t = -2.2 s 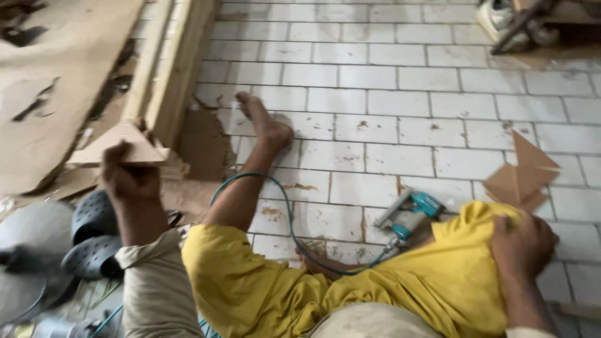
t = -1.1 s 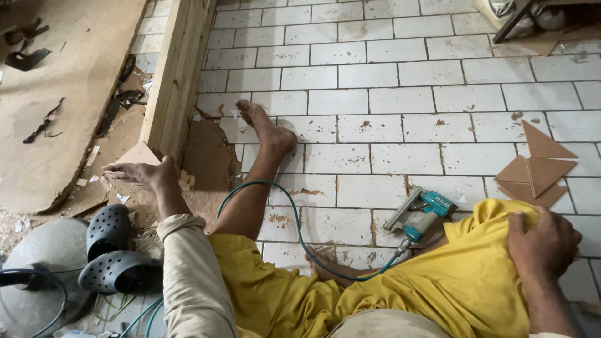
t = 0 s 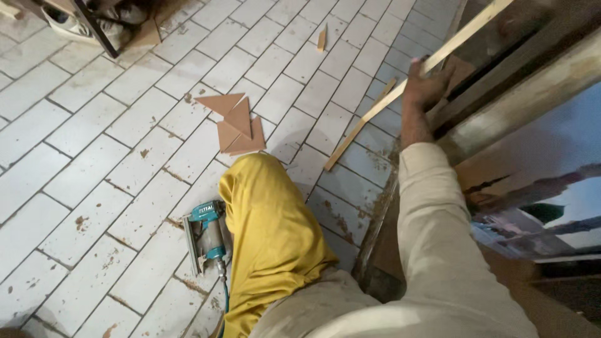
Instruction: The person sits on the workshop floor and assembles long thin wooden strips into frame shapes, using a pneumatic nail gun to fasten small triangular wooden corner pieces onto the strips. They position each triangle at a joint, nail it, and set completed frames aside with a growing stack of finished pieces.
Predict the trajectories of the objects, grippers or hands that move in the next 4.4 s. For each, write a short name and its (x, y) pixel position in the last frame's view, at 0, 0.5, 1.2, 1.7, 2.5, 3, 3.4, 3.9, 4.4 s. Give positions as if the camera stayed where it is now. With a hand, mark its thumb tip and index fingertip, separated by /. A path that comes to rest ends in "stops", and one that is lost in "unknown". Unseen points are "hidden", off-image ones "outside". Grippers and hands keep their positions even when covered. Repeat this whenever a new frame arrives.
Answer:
long wooden strip with crossbars: (455, 41) (408, 16) (5, 178) (13, 229) outside (31, 223) (17, 237) (21, 239) (19, 244)
brown triangular corner piece: hidden hidden hidden hidden hidden hidden hidden (242, 115) (161, 191)
right hand: (411, 61)/(448, 65) outside outside (64, 243)/(67, 225) (238, 148)/(248, 122) (247, 136)/(255, 132) (245, 133)/(253, 133) (261, 135)/(264, 136) (188, 167)/(187, 165)

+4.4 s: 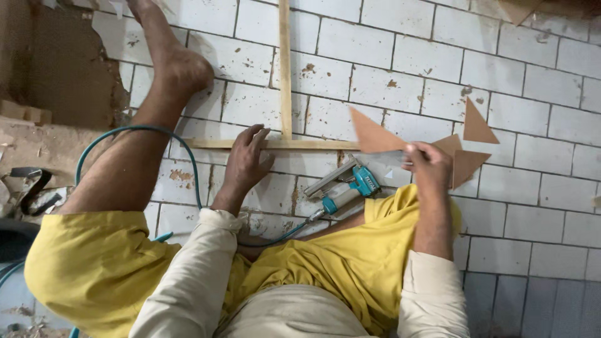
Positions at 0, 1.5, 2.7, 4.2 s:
long wooden strip with crossbars: (285, 47) (287, 55) (274, 41) (266, 37)
brown triangular corner piece: (372, 134) (289, 138) (283, 136) (292, 131)
teal pneumatic nail gun: (345, 188) (345, 188) (337, 180) (304, 169)
left hand: (266, 155)/(263, 128) (264, 152)/(264, 142) (259, 147)/(260, 141) (273, 151)/(273, 140)
right hand: (412, 151)/(412, 147) (319, 155)/(318, 153) (333, 174)/(350, 173) (306, 160)/(322, 150)

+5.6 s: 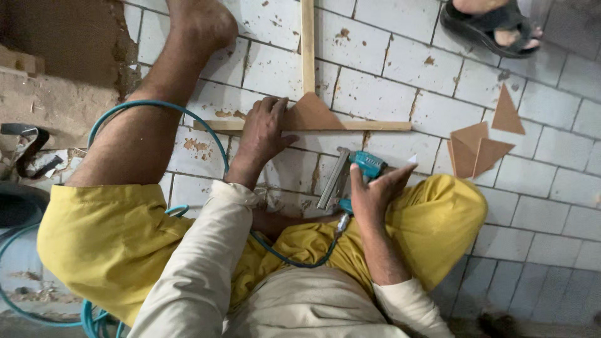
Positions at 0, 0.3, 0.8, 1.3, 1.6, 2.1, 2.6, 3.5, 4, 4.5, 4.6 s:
long wooden strip with crossbars: (308, 36) (310, 62) (308, 80) (309, 82) (308, 76) (308, 73) (308, 71) (306, 79) (305, 72) (305, 57) (307, 47)
teal pneumatic nail gun: (350, 178) (342, 184) (342, 184) (342, 184) (342, 184) (353, 164) (320, 118) (318, 136) (317, 144) (348, 180) (355, 185)
left hand: (293, 138)/(286, 100) (307, 136)/(300, 97) (306, 137)/(299, 95) (303, 137)/(296, 98) (303, 135)/(296, 97) (304, 135)/(296, 98) (299, 126)/(295, 96) (304, 126)/(295, 94) (307, 129)/(294, 95) (284, 132)/(274, 99) (273, 130)/(264, 112)
right hand: (362, 158)/(398, 154) (319, 72)/(336, 68) (297, 56)/(311, 54) (300, 55)/(315, 56) (355, 119)/(394, 107) (352, 160)/(379, 146) (319, 112)/(334, 99) (317, 127)/(334, 114) (316, 139)/(334, 124) (346, 163)/(346, 157) (349, 168)/(352, 168)

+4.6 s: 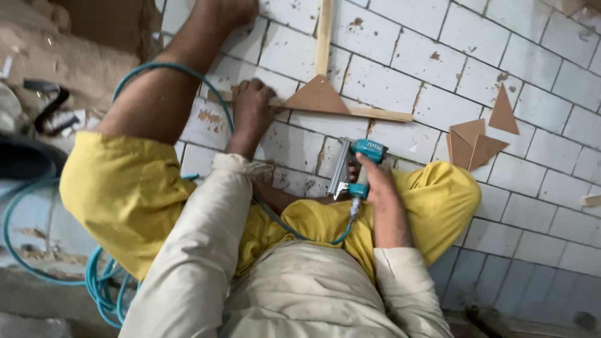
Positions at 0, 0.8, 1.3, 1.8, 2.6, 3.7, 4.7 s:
long wooden strip with crossbars: (325, 30) outside (259, 7) outside outside (345, 37) (346, 31)
brown triangular corner piece: (317, 98) (563, 225) (482, 50) hidden hidden hidden hidden
brown triangular corner piece: (487, 149) (487, 149) (487, 149) (496, 151) (518, 138) (323, 103) (322, 103)
left hand: (285, 109)/(278, 90) outside outside outside (283, 118)/(287, 89) (293, 110)/(297, 103) (294, 110)/(301, 104)
right hand: (354, 151)/(356, 153) (554, 208)/(522, 192) (557, 141)/(546, 145) (484, 156)/(493, 158) (517, 148)/(521, 150) (344, 126)/(342, 120) (343, 124)/(340, 121)

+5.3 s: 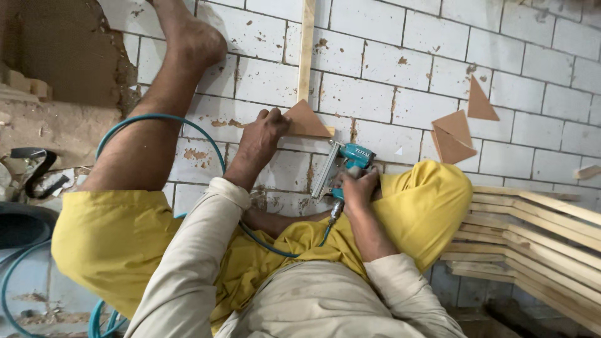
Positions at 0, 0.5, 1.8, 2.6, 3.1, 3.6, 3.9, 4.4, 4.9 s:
long wooden strip with crossbars: (307, 39) (310, 28) (310, 19) (314, 24) (309, 14) (308, 10) (305, 6) (304, 21) outside
brown triangular corner piece: (304, 121) (313, 117) (314, 116) (318, 115) (314, 117) (313, 117) (313, 116) (313, 117) (304, 112)
teal pneumatic nail gun: (344, 170) (351, 154) (349, 156) (326, 150) (337, 127) (334, 124) (334, 134) (336, 148) (365, 159)
left hand: (275, 131)/(288, 121) (287, 128)/(296, 117) (287, 129)/(290, 122) (297, 133)/(295, 124) (294, 137)/(300, 124) (293, 135)/(298, 123) (293, 133)/(298, 123) (292, 132)/(299, 122) (280, 128)/(274, 107)
right hand: (345, 164)/(367, 160) (349, 147)/(368, 139) (342, 144)/(361, 132) (319, 143)/(340, 122) (330, 122)/(352, 102) (325, 123)/(345, 104) (325, 131)/(344, 112) (328, 143)/(350, 123) (370, 140)/(366, 141)

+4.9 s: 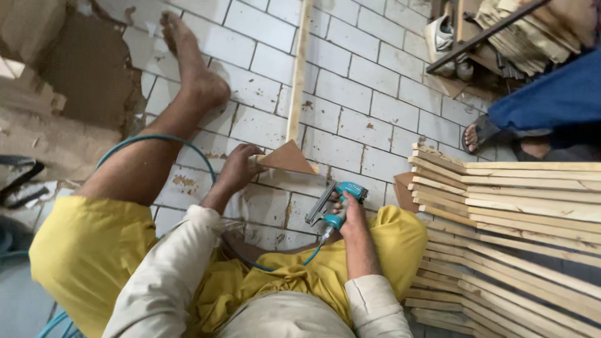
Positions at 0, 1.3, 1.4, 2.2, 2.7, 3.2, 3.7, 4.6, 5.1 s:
long wooden strip with crossbars: (301, 52) outside outside outside outside hidden hidden hidden (35, 20)
brown triangular corner piece: (288, 158) (100, 172) (31, 145) outside outside hidden hidden hidden outside
brown triangular corner piece: (404, 180) (404, 180) (404, 180) (404, 180) (404, 180) (403, 193) (402, 205) (357, 190) (357, 190)
brown triangular corner piece: (406, 198) (406, 198) (406, 198) (406, 198) (406, 198) (406, 198) (406, 198) (409, 196) (393, 202)
left hand: (266, 168)/(264, 150) (79, 180)/(83, 158) (53, 131)/(61, 112) outside outside (222, 72)/(200, 47) (228, 80)/(210, 58) (255, 77)/(237, 57) (267, 244)/(256, 222)
right hand: (342, 187)/(339, 189) (377, 197)/(381, 192) (379, 198)/(384, 191) (376, 202)/(391, 185) (376, 197)/(386, 190) (401, 189)/(415, 182) (397, 212)/(416, 204) (380, 212)/(384, 200) (320, 227)/(330, 197)

